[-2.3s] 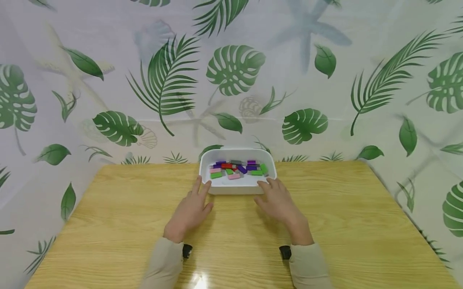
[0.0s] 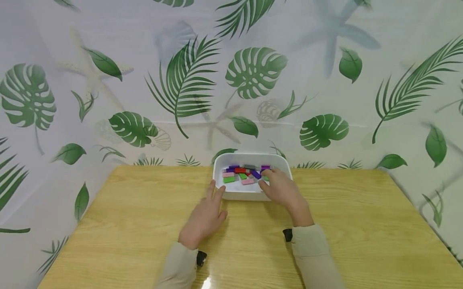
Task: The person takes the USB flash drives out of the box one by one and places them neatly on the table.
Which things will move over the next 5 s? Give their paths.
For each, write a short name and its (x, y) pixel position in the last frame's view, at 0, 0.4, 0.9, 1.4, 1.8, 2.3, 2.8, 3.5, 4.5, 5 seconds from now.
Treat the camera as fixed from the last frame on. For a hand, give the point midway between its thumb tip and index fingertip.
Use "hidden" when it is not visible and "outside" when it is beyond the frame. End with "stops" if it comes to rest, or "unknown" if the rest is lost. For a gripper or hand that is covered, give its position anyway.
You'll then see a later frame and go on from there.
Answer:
green USB flash drive: (265, 178) hidden hidden hidden hidden hidden (260, 167) (272, 171) (272, 186) (272, 190)
right hand: (265, 176) (264, 178) (265, 177) (267, 182) (266, 183) (265, 177) (264, 164) (275, 168) (270, 184) (270, 190)

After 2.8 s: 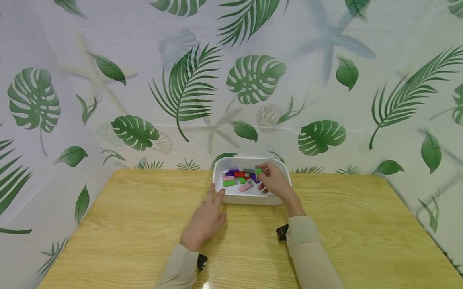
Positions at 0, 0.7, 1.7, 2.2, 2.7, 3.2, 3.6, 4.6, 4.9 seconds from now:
green USB flash drive: (259, 172) (271, 176) (271, 190) (270, 194) (269, 217) (267, 223) (267, 224) (270, 223) (270, 227)
left hand: (232, 196) (232, 196) (233, 196) (233, 197) (234, 197) (233, 197) (233, 196) (229, 182) (228, 180)
right hand: (263, 169) (274, 172) (269, 188) (269, 194) (269, 218) (273, 227) (270, 226) (272, 216) (273, 206)

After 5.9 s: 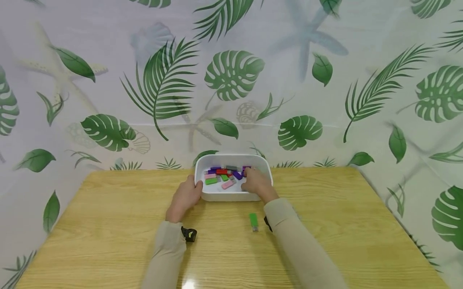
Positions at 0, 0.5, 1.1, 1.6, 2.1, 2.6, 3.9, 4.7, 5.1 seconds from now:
dark purple USB flash drive: hidden hidden hidden hidden hidden (247, 170) (256, 170) (245, 200) (243, 208)
right hand: (251, 178) (247, 176) (250, 183) (252, 183) (249, 179) (251, 168) (257, 170) (246, 198) (247, 209)

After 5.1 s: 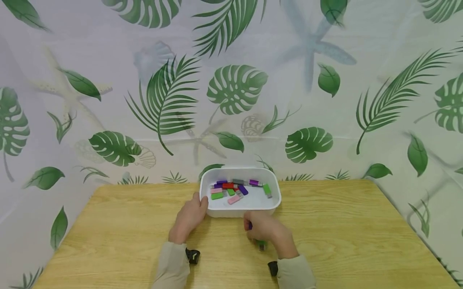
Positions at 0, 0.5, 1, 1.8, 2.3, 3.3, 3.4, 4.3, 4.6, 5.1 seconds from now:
dark purple USB flash drive: (250, 226) (251, 227) (248, 232) (252, 235) stops
red USB flash drive: (228, 185) (228, 185) (228, 185) (228, 185) (228, 185) (227, 183) (227, 183) (236, 188) (235, 194) (242, 197)
right hand: (254, 226) (252, 225) (252, 226) (250, 219) (244, 199) (238, 190) (237, 190) (248, 186) (248, 191) (253, 191)

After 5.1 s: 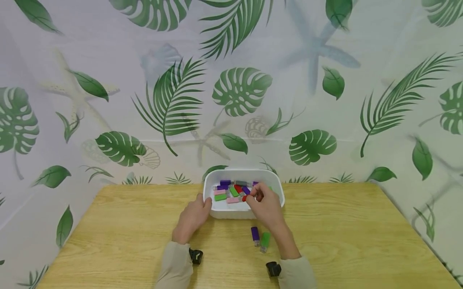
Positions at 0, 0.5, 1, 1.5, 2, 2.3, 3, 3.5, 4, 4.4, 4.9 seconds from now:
red USB flash drive: (245, 198) (248, 199) (248, 196) (249, 195) (241, 215) (244, 223) (238, 231) (238, 235) (241, 231) (247, 232) (247, 231)
right hand: (256, 192) (259, 193) (259, 192) (257, 190) (249, 208) (249, 219) (245, 229) (240, 231) (247, 230) (249, 229) (251, 230)

